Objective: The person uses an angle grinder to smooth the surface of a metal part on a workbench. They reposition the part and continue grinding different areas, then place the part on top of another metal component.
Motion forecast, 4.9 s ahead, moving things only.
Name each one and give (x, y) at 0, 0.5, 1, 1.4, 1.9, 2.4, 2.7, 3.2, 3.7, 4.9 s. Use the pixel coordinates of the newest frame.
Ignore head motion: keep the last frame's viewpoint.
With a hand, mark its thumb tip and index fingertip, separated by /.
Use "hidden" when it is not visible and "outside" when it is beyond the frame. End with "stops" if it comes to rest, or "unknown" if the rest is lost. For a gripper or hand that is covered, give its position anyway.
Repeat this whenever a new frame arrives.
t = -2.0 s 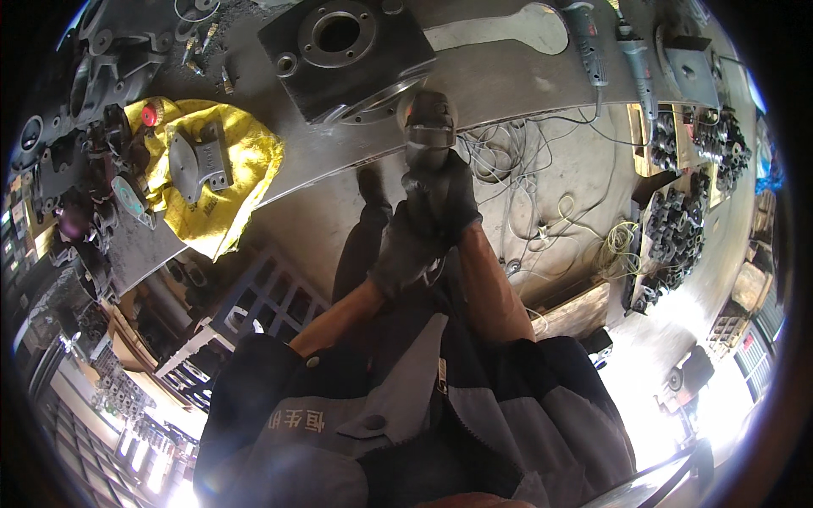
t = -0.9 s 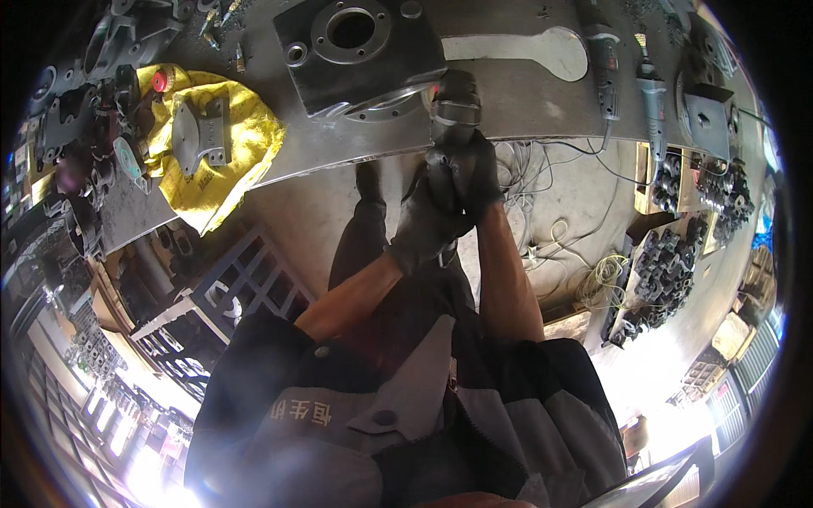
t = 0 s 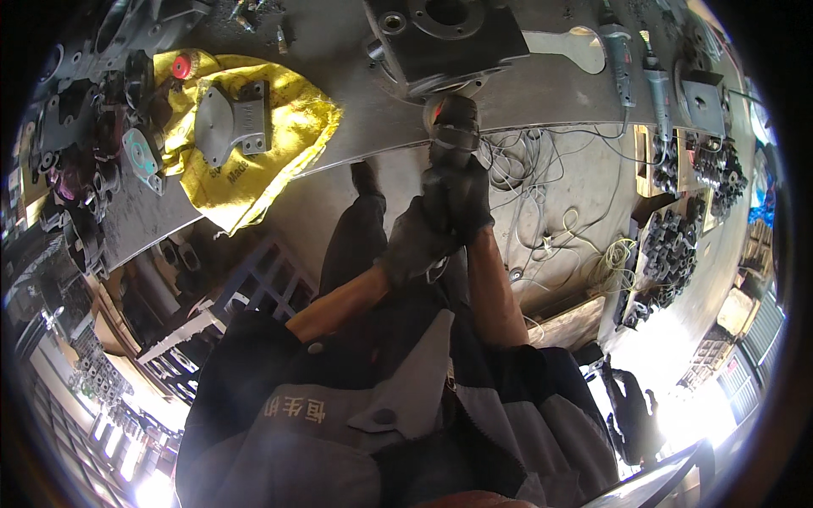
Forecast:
angle grinder with red wire cup brush: (451, 152) (417, 156) (380, 155) (390, 151) (392, 153) (372, 130) (376, 133) (386, 157) (403, 159) (437, 151)
left hand: (464, 236)/(440, 208) (425, 241)/(415, 216) (391, 239)/(378, 208) (405, 234)/(384, 205) (421, 233)/(393, 195) (405, 205)/(384, 180) (408, 209)/(387, 188) (418, 239)/(390, 202) (422, 241)/(402, 207) (433, 242)/(428, 208)
right hand: (429, 170)/(438, 163) (394, 175)/(406, 168) (357, 178)/(372, 160) (366, 173)/(378, 154) (373, 179)/(386, 160) (359, 161)/(361, 154) (362, 164)/(364, 157) (370, 179)/(379, 165) (379, 180)/(397, 163) (412, 171)/(422, 160)

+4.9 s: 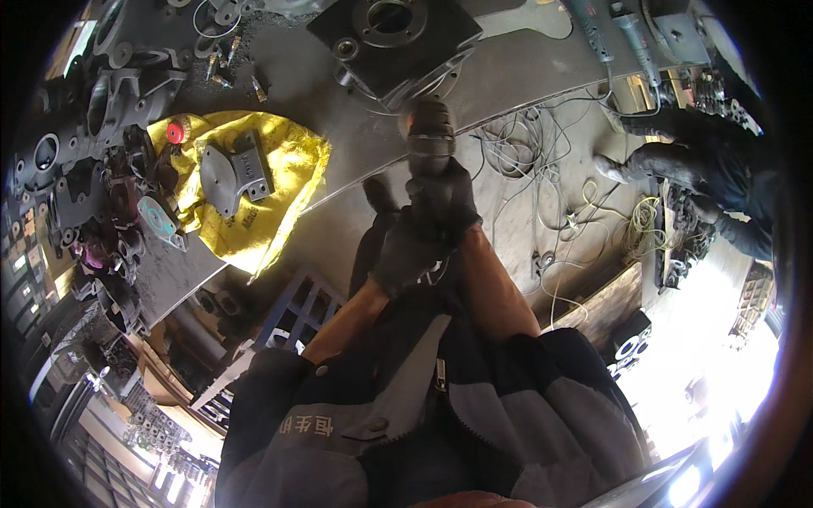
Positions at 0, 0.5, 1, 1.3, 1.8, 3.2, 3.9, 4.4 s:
angle grinder with red wire cup brush: (429, 157) (514, 173) (506, 159) (485, 138) (482, 125) (446, 159) (401, 169) (373, 167)
dark metal block housing with round bore: (394, 43) (406, 44) (430, 33) (401, 53) stops
left hand: (446, 247)/(434, 215) (368, 93)/(400, 29) (457, 69)/(418, 10) (503, 233)/(477, 198) (520, 208)/(480, 166) (471, 244)/(450, 224) (425, 257)/(414, 236) (405, 252)/(390, 232)
right hand: (411, 182)/(418, 170) (500, 192)/(497, 172) (493, 174)/(490, 159) (473, 158)/(475, 149) (470, 145)/(468, 140) (428, 183)/(436, 171) (381, 192)/(387, 180) (355, 189)/(364, 175)

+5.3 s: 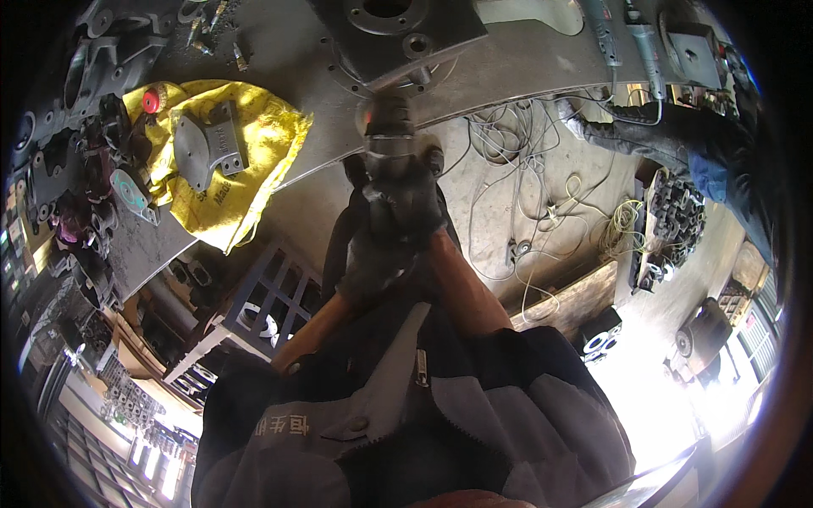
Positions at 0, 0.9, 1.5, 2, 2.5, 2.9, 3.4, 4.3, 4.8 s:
angle grinder with red wire cup brush: (390, 159) (417, 161) (425, 157) (408, 162) (441, 144) (454, 137) (446, 146) (475, 87) (436, 137)
left hand: (413, 245)/(401, 220) (431, 250)/(424, 236) (445, 250)/(432, 223) (436, 249)/(419, 222) (463, 236)/(445, 210) (474, 228)/(456, 198) (471, 238)/(458, 204) (504, 178)/(497, 172) (459, 225)/(445, 203)
right hand: (369, 188)/(381, 167) (394, 186)/(399, 174) (413, 168)/(414, 155) (393, 196)/(398, 178) (417, 175)/(426, 157) (433, 161)/(439, 147) (431, 168)/(440, 152) (462, 103)/(464, 99) (421, 161)/(425, 151)

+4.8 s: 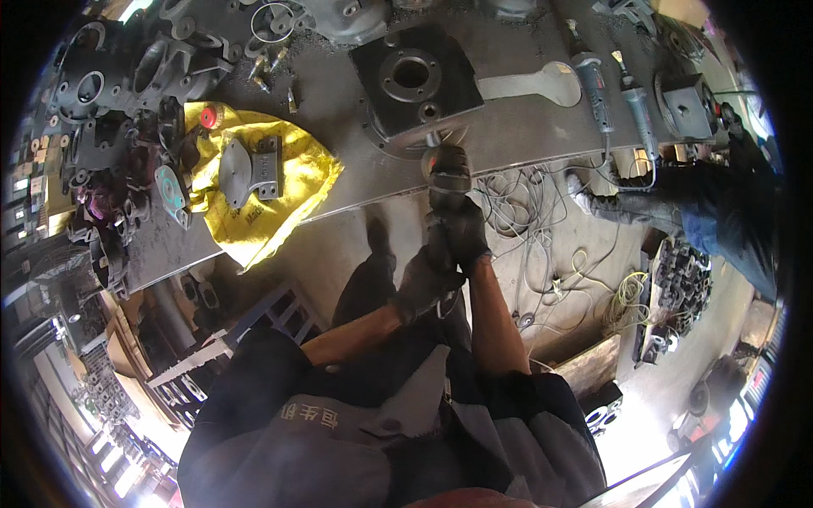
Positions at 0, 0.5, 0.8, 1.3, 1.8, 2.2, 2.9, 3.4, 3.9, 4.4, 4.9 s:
angle grinder with red wire cup brush: (446, 197) (391, 215) (365, 210) (407, 180) (531, 169) (531, 133) (479, 97) (495, 83) (489, 83) (501, 108) (501, 108)
corded straight grinder with brass brush: (638, 112) (638, 112) (638, 112) (638, 112) (638, 112) (638, 112) (639, 114) (622, 107) (633, 167) (580, 150) (597, 94)
left hand: (459, 278)/(449, 258) (407, 300)/(400, 278) (391, 296)/(381, 272) (424, 264)/(385, 237) (502, 260)/(496, 239) (521, 205)/(500, 178) (491, 136)/(467, 125) (514, 132)/(483, 116) (517, 124)/(478, 115) (545, 193)/(551, 149) (574, 107)/(604, 77)
right hand: (431, 217)/(436, 209) (379, 232)/(381, 223) (348, 236)/(357, 218) (372, 215)/(389, 180) (527, 192)/(519, 168) (523, 160)/(526, 146) (621, 136)/(634, 131) (615, 125)/(625, 123) (626, 173)/(623, 171) (572, 176)/(580, 159) (587, 154)/(586, 124)

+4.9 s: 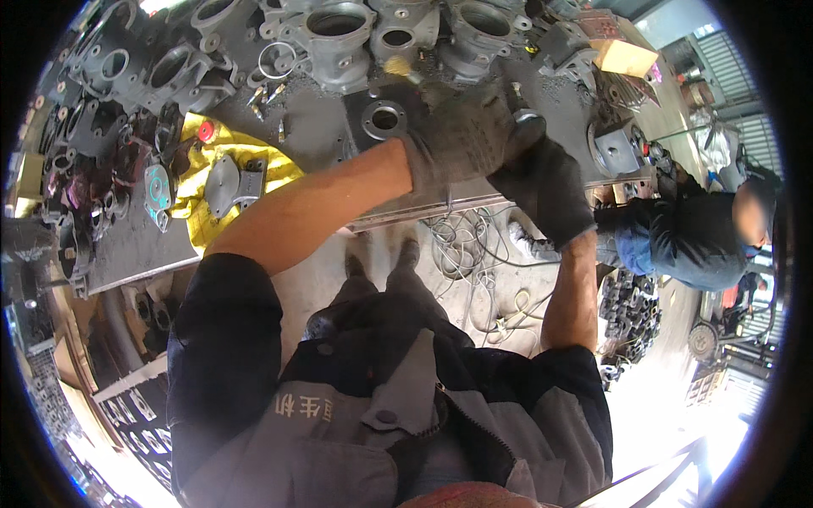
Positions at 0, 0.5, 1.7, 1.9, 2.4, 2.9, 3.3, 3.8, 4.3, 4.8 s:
corded straight grinder with brass brush: (514, 131) (546, 63) outside outside (459, 19) (406, 29) (398, 27) (389, 18) (394, 17) (397, 19)
left hand: (499, 141)/(521, 119) (483, 107)/(486, 44) (482, 33)/outside (455, 50)/(426, 4) (443, 4)/outside (402, 40)/outside (393, 53)/(430, 7) (407, 73)/(424, 19) (406, 69)/(411, 15) (414, 60)/(415, 15)
right hand: (508, 173)/(508, 153) (472, 101)/(490, 67) (391, 76)/(425, 39) (387, 76)/(402, 54) (406, 64)/(420, 44) (393, 74)/(401, 50) (389, 83)/(392, 58) (390, 100)/(391, 50) (382, 93)/(395, 75) (378, 93)/(395, 61)

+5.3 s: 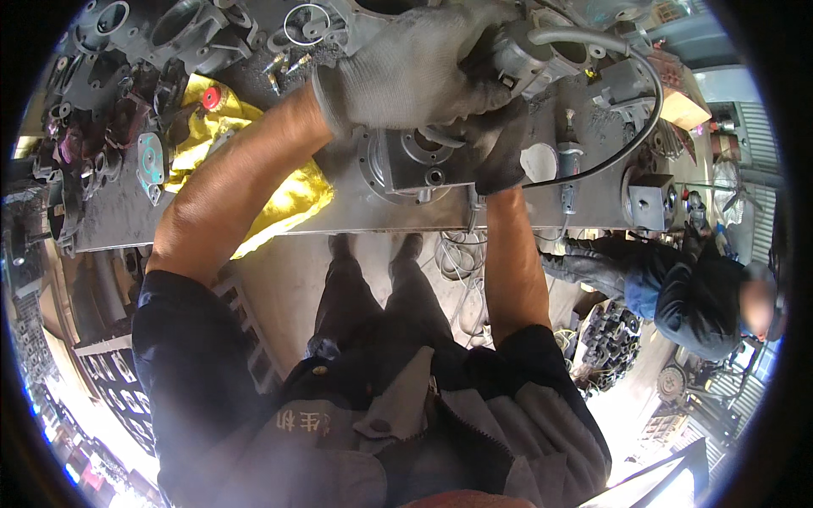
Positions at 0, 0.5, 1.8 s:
corded straight grinder with brass brush: (511, 66) (468, 114) (462, 133)
left hand: (504, 95)/(514, 26) (554, 50)/(529, 22) (552, 60)/(529, 31)

